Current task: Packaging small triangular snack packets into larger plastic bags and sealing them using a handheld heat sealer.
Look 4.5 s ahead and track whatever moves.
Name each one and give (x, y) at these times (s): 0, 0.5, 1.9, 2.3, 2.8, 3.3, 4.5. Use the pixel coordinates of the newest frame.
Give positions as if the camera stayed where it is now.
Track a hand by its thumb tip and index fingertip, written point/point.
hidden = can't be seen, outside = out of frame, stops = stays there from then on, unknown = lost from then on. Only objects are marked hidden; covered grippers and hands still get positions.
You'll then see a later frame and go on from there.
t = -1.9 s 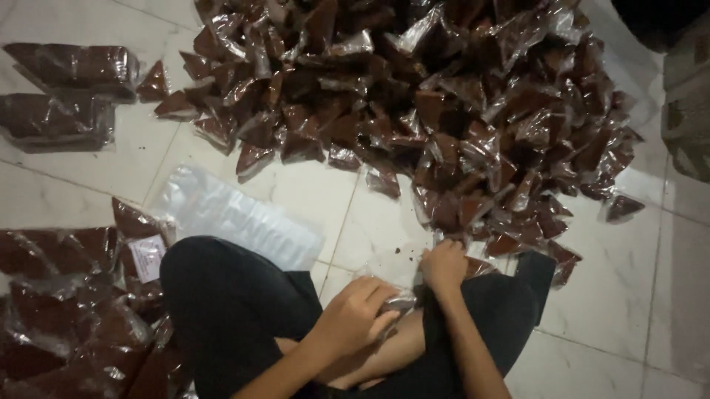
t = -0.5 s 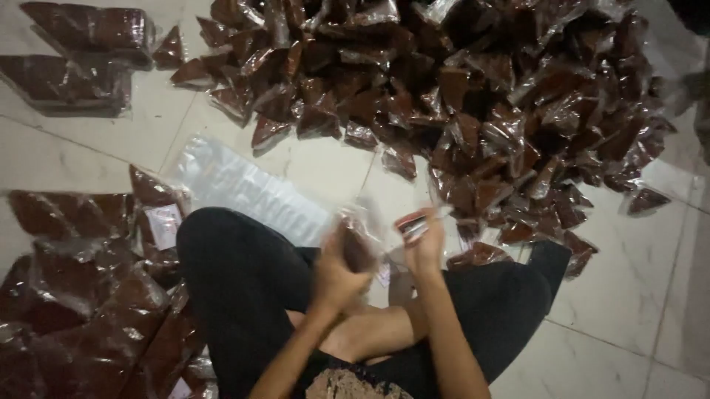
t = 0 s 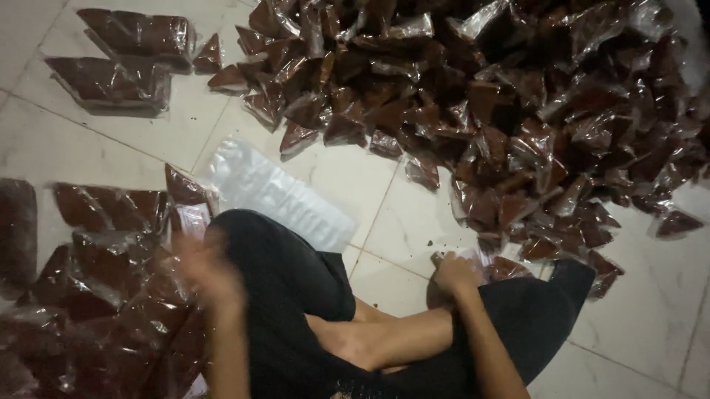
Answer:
clear plastic packaging bag: hidden hidden hidden hidden (350, 250) (365, 268) (370, 274)
triangular brown snack packet: hidden hidden (395, 262) (401, 266) (382, 238) (371, 255) (377, 256)
left hand: (198, 262)/(210, 246) (342, 231)/(335, 228) (364, 244)/(359, 241) (364, 247)/(358, 238) (367, 242)/(350, 237) (360, 246)/(362, 246) (365, 258)/(365, 252)
right hand: (437, 267)/(450, 262) (472, 193)/(519, 195) (386, 269)/(392, 256) (435, 229)/(458, 227) (369, 248)/(380, 220) (370, 267)/(362, 241) (383, 266)/(377, 238)

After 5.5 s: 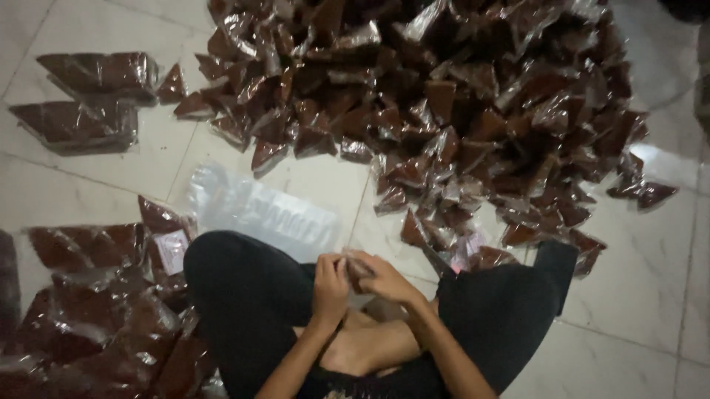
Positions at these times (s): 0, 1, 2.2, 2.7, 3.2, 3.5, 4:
clear plastic packaging bag: (357, 286) (356, 271) (349, 253) (334, 239) (327, 228) (330, 232) (336, 231)
triangular brown snack packet: (357, 269) hidden (338, 237) (337, 234) (327, 222) (324, 231) (328, 225)
triangular brown snack packet: (416, 229) (418, 235) (372, 247) (354, 240) hidden hidden hidden
triangular brown snack packet: hidden hidden hidden (406, 176) (406, 176) (409, 180) (395, 207)
left hand: (346, 266)/(344, 263) (378, 220)/(379, 211) (370, 263)/(354, 229) (356, 261)/(348, 229) (352, 230)/(350, 212) (378, 208)/(378, 196) (380, 239)/(373, 220)
right hand: (368, 285)/(350, 265) (413, 240)/(413, 227) (359, 265)/(372, 241) (359, 259)/(357, 235) (364, 243)/(360, 238) (404, 199)/(402, 176) (374, 210)/(406, 191)

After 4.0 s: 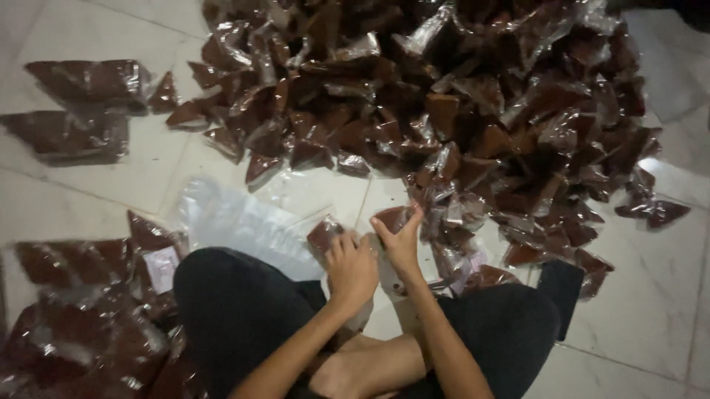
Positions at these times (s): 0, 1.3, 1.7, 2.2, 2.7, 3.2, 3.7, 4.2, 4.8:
clear plastic packaging bag: (331, 242) (316, 246) (312, 244) (314, 251) (314, 251) (306, 242) (318, 242) (309, 232) (330, 235)
triangular brown snack packet: (323, 235) (298, 234) (295, 228) (295, 236) (295, 236) (294, 230) (293, 226) (285, 218) (302, 219)
triangular brown snack packet: (392, 219) (356, 271) (325, 248) (329, 274) hidden hidden hidden hidden hidden
triangular brown snack packet: hidden hidden hidden (399, 221) (406, 238) (383, 246) (364, 264) (336, 244) hidden
triangular brown snack packet: hidden (347, 163) (347, 163) (339, 169) (331, 222) (317, 235) hidden hidden hidden
left hand: (376, 251)/(369, 232) (349, 265)/(340, 256) (341, 258)/(322, 223) (349, 190)/(354, 180) (331, 202)/(335, 214) (349, 272)/(337, 237) (359, 286)/(359, 255) (347, 264)/(352, 251) (365, 252)/(350, 232)
right hand: (369, 222)/(403, 202) (345, 273)/(346, 257) (384, 222)/(389, 229) (397, 244)/(398, 232) (403, 239)/(405, 238) (385, 267)/(384, 240) (358, 280)/(366, 246) (356, 265)/(365, 238) (392, 243)/(387, 249)

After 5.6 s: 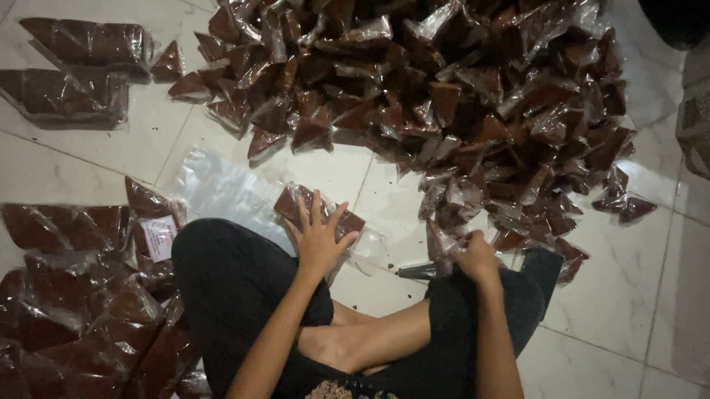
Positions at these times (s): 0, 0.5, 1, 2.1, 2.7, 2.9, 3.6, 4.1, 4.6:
clear plastic packaging bag: (322, 218) (317, 214) (336, 228) (326, 212) (316, 198) (316, 198) (320, 200) (321, 201) (320, 207)
white paper label: hidden (396, 252) (368, 243) (346, 221) (332, 205) (332, 205) (336, 204) (334, 203) (332, 210)
triangular brown snack packet: (292, 202) (287, 200) (307, 207) (302, 194) (295, 182) (295, 182) (302, 183) (296, 179) (295, 184)
triangular brown snack packet: hidden hidden hidden (439, 194) (400, 218) (367, 203) (391, 220) (358, 267) (365, 267)
triangular brown snack packet: hidden hidden hidden hidden (423, 230) (427, 229) (402, 215) (364, 265) (369, 265)
left hand: (358, 236)/(346, 208) (353, 231)/(340, 203) (317, 206)/(291, 185) (357, 242)/(346, 207) (405, 226)/(390, 195) (375, 208)/(358, 192) (373, 235)/(371, 244) (348, 256)/(347, 254) (348, 246)/(347, 248)
right hand: (452, 252)/(468, 239) (413, 258)/(418, 249) (384, 253)/(383, 247) (424, 208)/(448, 189) (411, 232)/(415, 214) (423, 240)/(430, 214) (373, 223)/(404, 198) (357, 282)/(350, 254) (368, 277)/(363, 244)

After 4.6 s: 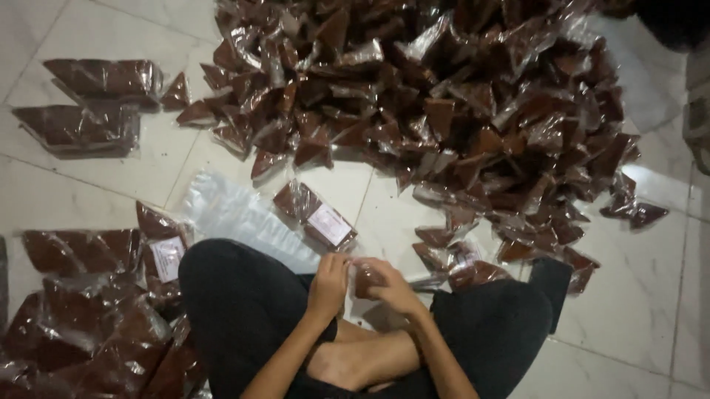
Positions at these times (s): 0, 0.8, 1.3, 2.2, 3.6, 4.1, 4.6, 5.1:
stapler-like handheld sealer: (427, 283) (427, 283) (427, 283) (427, 283) hidden (416, 280) (432, 241) (430, 254)
clear plastic packaging bag: (318, 222) (316, 227) (335, 261) (372, 285) (378, 305) (390, 299) (379, 291) (363, 286)
left hand: (347, 259)/(347, 261) (372, 278)/(372, 271) (390, 292)/(400, 246) (382, 277)/(383, 259) (395, 298)/(388, 296) (397, 306)/(394, 287) (389, 285)/(391, 280) (394, 295)/(395, 278)
right hand: (370, 289)/(365, 256) (363, 265)/(360, 259) (410, 258)/(403, 280) (455, 249)/(476, 221) (394, 304)/(394, 294) (418, 278)/(425, 264) (426, 227)/(426, 224) (415, 241)/(407, 263)

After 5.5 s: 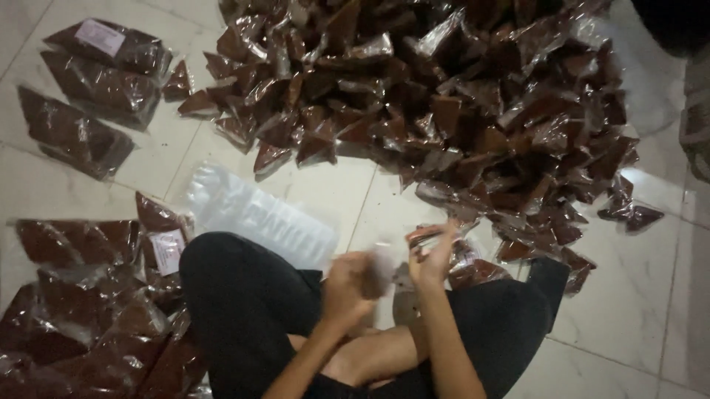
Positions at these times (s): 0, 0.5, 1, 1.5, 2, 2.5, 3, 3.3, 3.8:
stapler-like handheld sealer: (427, 236) (417, 268) stops
empty clear plastic bag: hidden hidden (263, 212) (268, 203) (266, 213) (294, 228) (330, 259) (343, 267) (350, 281)
triangular brown snack packet: hidden hidden hidden (325, 191) (325, 191) (332, 181) (344, 212) (344, 212) (336, 200)
left hand: (367, 289)/(363, 259) (323, 261)/(309, 249) (330, 245)/(318, 241) (308, 218)/(302, 220) (331, 237)/(323, 241) (326, 195)/(328, 178) (337, 250)/(327, 213) (330, 253)/(330, 214) (346, 212)/(337, 202)
right hand: (450, 226)/(428, 237) (482, 73)/(502, 66) (475, 79)/(491, 83) (391, 230)/(412, 213) (363, 231)/(374, 219) (357, 234)/(378, 224) (400, 265)/(396, 235) (375, 226)/(366, 212) (371, 223)/(376, 216)

